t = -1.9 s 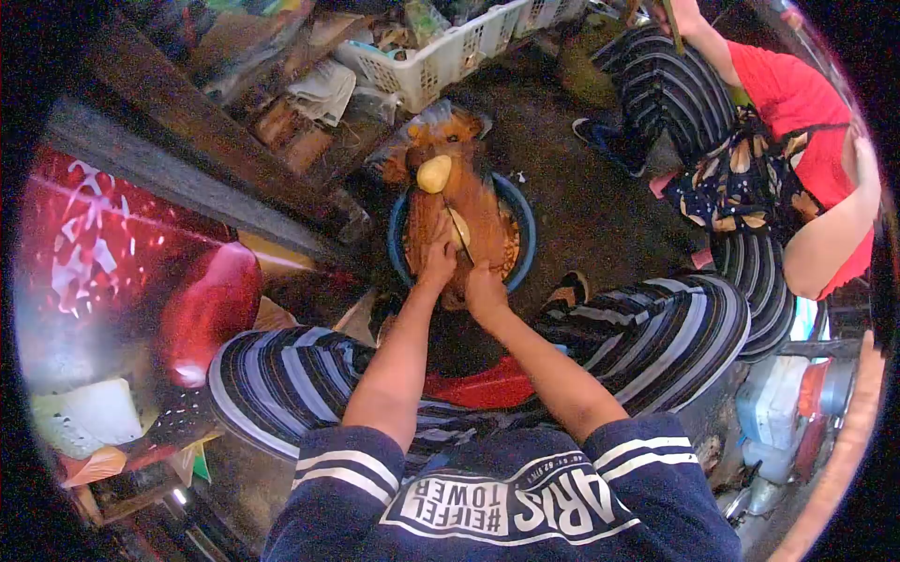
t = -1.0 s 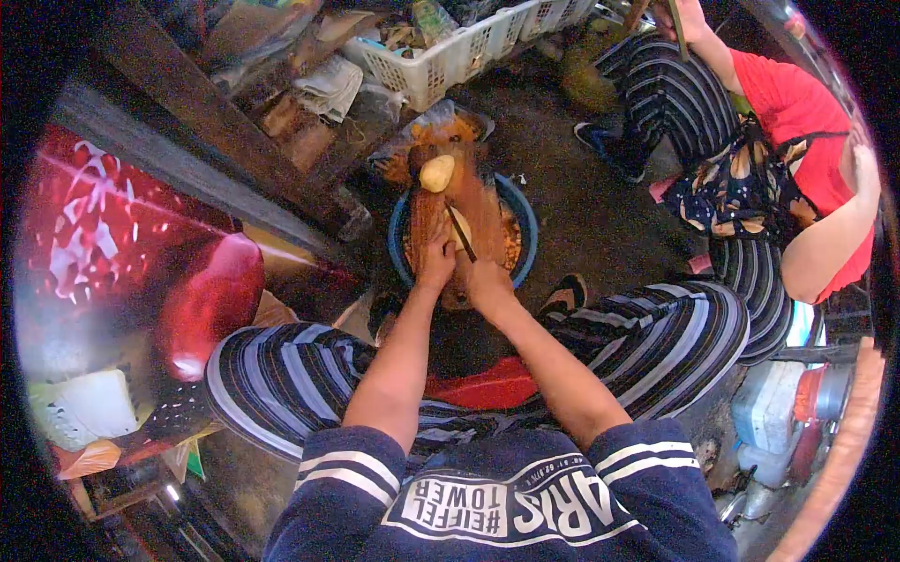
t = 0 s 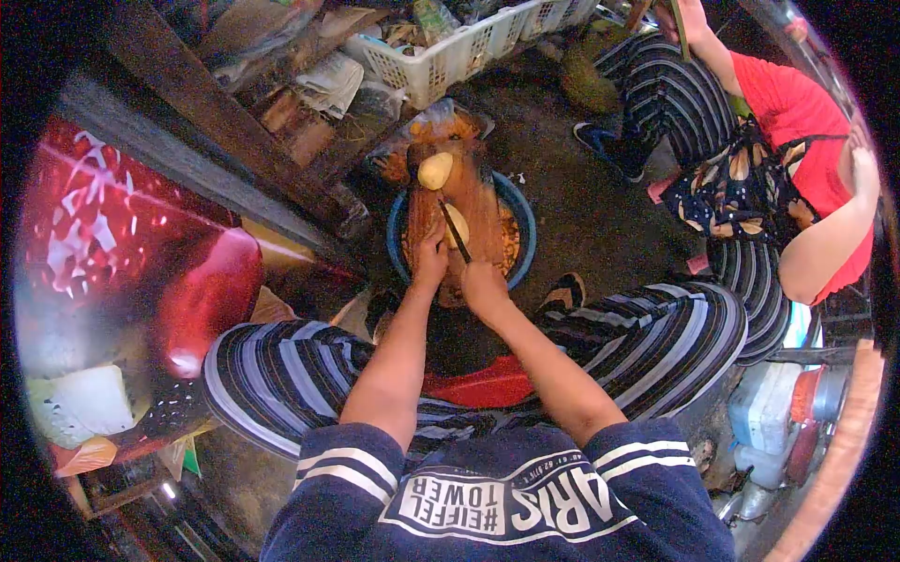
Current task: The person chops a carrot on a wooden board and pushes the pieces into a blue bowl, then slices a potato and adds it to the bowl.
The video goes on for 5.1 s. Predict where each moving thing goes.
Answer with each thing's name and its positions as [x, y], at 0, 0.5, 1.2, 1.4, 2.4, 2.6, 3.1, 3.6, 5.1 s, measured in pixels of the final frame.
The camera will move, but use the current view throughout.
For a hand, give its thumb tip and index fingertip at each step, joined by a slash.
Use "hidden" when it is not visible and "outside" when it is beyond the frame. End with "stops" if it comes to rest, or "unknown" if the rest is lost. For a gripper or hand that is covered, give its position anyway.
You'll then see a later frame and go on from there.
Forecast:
kitchen knife: [456, 233] [452, 234] [452, 235] [449, 240] [501, 221] [496, 224] [486, 222] [484, 213] [468, 231]
left hand: [442, 241]/[444, 217] [445, 242]/[442, 221] [436, 242]/[440, 224] [436, 242]/[439, 224] [467, 234]/[458, 206] [466, 239]/[467, 208] [462, 234]/[460, 210] [462, 242]/[461, 219] [453, 246]/[450, 228]
right hand: [465, 267]/[470, 269] [468, 270]/[471, 277] [463, 265]/[468, 273] [459, 271]/[465, 277] [510, 249]/[518, 252] [506, 254]/[518, 256] [497, 246]/[507, 252] [494, 238]/[502, 246] [482, 258]/[491, 266]

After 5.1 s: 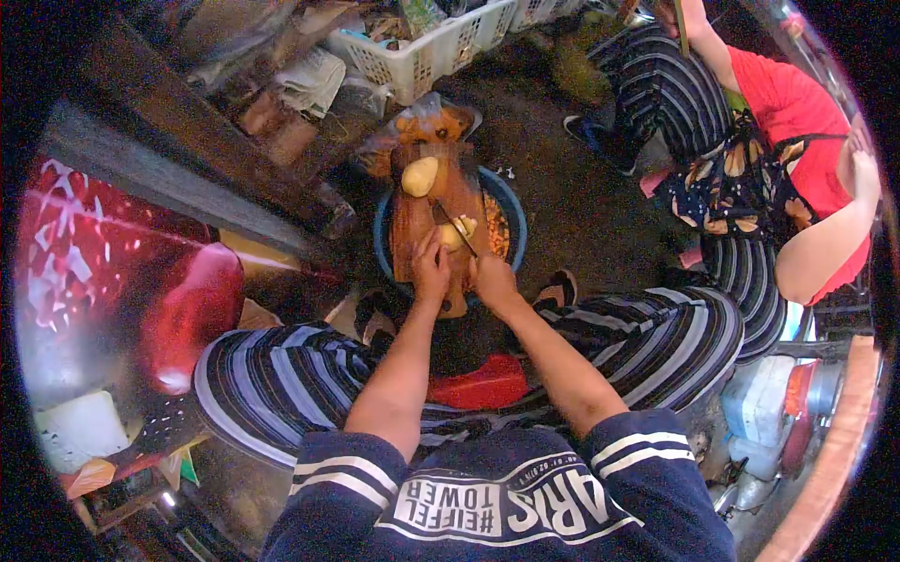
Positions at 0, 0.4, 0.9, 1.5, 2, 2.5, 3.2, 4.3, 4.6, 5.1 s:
kitchen knife: [457, 230] [454, 232] [453, 234] [449, 237] [448, 234] [446, 235] [445, 241] [471, 240] [493, 232] [501, 232]
peeled potato half: [454, 233] [454, 233] [453, 233] [451, 232] [449, 232] [450, 231] [452, 234] [481, 217] hidden hidden
left hand: [442, 247]/[438, 229] [441, 248]/[437, 231] [439, 248]/[433, 232] [434, 248]/[429, 233] [433, 245]/[427, 235] [432, 246]/[428, 237] [415, 245]/[408, 234] [443, 236]/[427, 210] [439, 248]/[423, 221] [498, 238]/[502, 216]
right hand: [472, 259]/[481, 266] [470, 263]/[478, 270] [469, 264]/[478, 269] [463, 266]/[475, 276] [464, 263]/[473, 266] [460, 259]/[470, 267] [462, 271]/[468, 274] [479, 270]/[487, 279] [499, 254]/[505, 263] [508, 246]/[517, 243]

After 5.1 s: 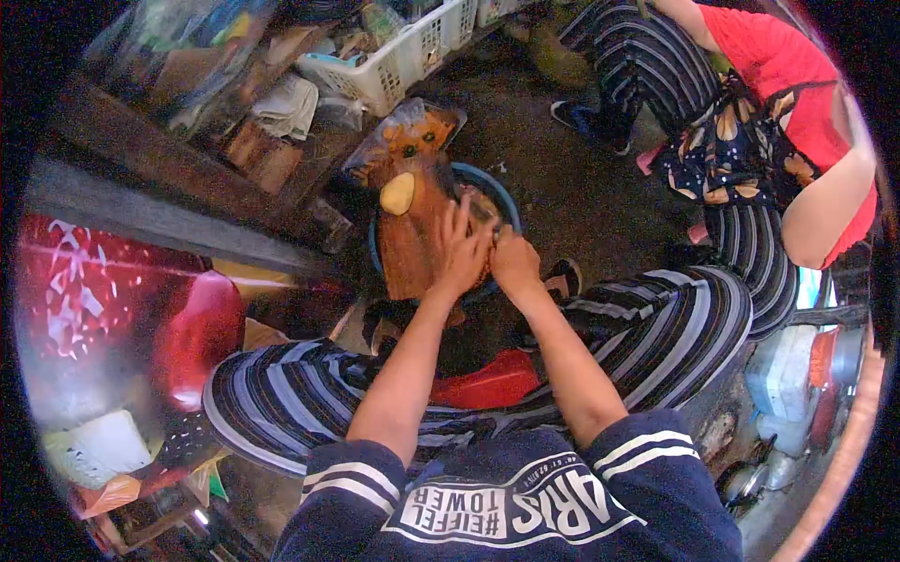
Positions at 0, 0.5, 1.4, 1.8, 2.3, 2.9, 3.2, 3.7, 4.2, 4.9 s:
kitchen knife: [488, 228] [484, 207] [449, 227] [455, 221] [437, 235] [433, 231] [435, 233] [430, 238] [430, 229] [426, 229]
peeled yellow potato: [397, 194] [398, 188] [426, 218] [428, 217] [416, 219] stops
left hand: [484, 234]/[486, 212] [403, 200]/[381, 184] [427, 216]/[412, 201] [434, 214]/[415, 197] [420, 219]/[408, 211] [419, 219]/[403, 215] [418, 223]/[403, 223] stops
right hand: [496, 242]/[506, 237] [493, 230]/[508, 224] [459, 251]/[461, 245] [468, 251]/[476, 254] [446, 254]/[451, 255] [447, 260]/[455, 260] [447, 259]/[456, 266] [433, 249]/[442, 250] [442, 253]/[453, 260] [435, 242]/[441, 243]

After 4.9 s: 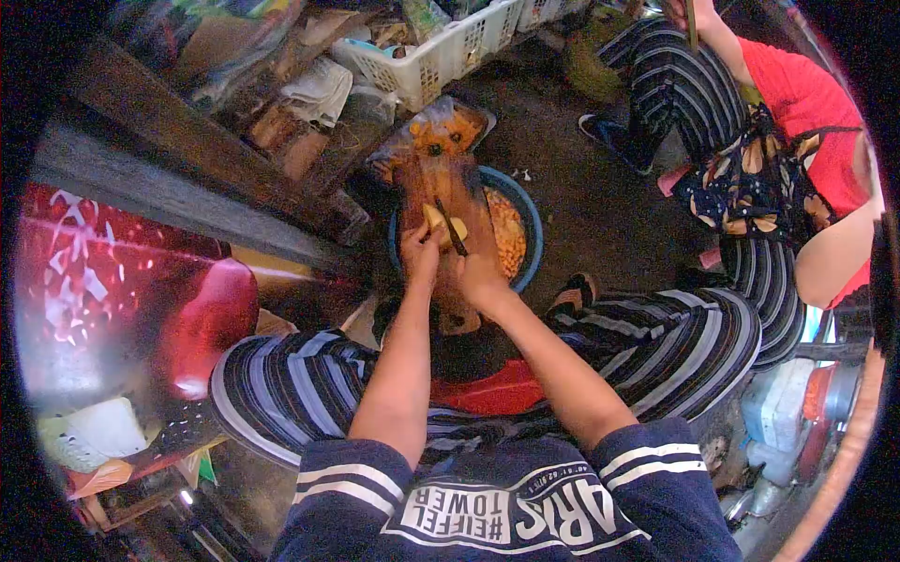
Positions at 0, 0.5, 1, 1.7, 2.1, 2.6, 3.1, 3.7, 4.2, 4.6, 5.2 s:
kitchen knife: [453, 232] [449, 243] [450, 237] [446, 231] [444, 250] [446, 239] [445, 238] [437, 227] [439, 246] [444, 266] [469, 222]
right hand: [461, 247]/[466, 248] [447, 264]/[457, 276] [456, 269]/[466, 286] [458, 253]/[461, 233] [446, 280]/[447, 285] [457, 274]/[463, 290] [453, 272]/[462, 288] [445, 261]/[450, 260] [436, 265]/[440, 271] [448, 294]/[456, 301] [466, 252]/[480, 246]

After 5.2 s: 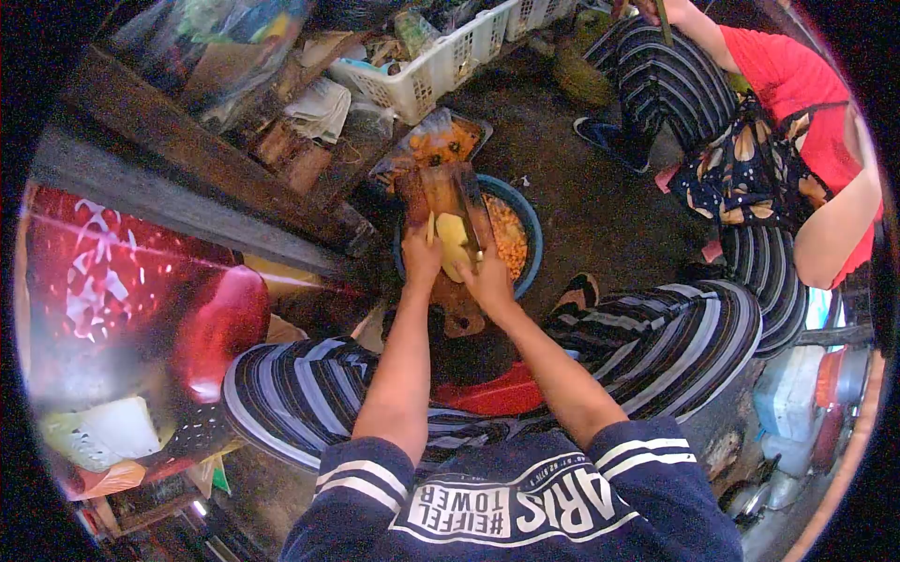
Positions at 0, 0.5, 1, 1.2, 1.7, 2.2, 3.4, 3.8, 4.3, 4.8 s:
kitchen knife: [468, 228] [440, 221] [495, 208] [502, 203] [510, 203] [495, 220] [490, 243] [494, 243] [483, 262] [481, 255]
peeled yellow potato: [451, 240] [452, 229] [452, 229] [454, 227] [463, 225] [456, 238] [469, 242] [468, 242] [460, 249] [459, 248]
flat oval potato slices: [430, 229] [422, 241] [426, 247] [418, 251] [418, 251] [429, 248] [420, 221] stops
left hand: [436, 238]/[430, 224] [433, 244]/[428, 245] [421, 254]/[405, 250] [462, 230]/[442, 212] [470, 224]/[460, 208] [437, 262]/[417, 229] [467, 256]/[460, 226] [472, 260]/[467, 232] [460, 259]/[449, 237] [456, 265]/[456, 245]
right hand: [467, 256]/[480, 250] [438, 254]/[446, 247] [486, 243]/[489, 234] [493, 235]/[497, 229] [502, 236]/[505, 233] [497, 250]/[505, 245] [502, 286]/[510, 278] [501, 286]/[512, 279] [489, 297]/[499, 288] [490, 294]/[500, 285]

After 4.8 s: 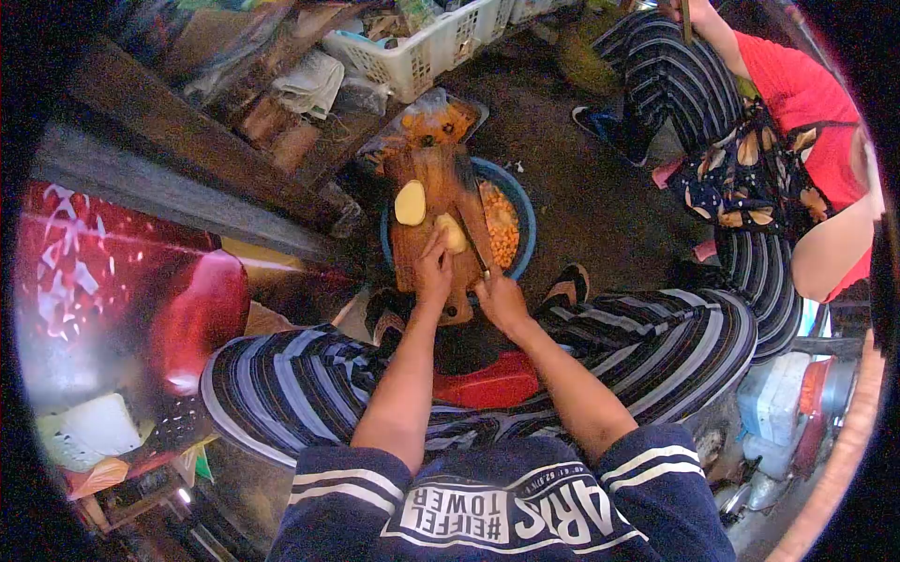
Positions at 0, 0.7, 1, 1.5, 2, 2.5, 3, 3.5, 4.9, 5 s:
right hand: [481, 283]/[491, 273] [484, 276]/[494, 273] [481, 277]/[494, 279] [479, 275]/[489, 285] [478, 277]/[488, 284] [476, 278]/[488, 279] [469, 274]/[466, 231] [473, 260]/[471, 241] [471, 278]/[474, 238] [470, 282]/[476, 243]

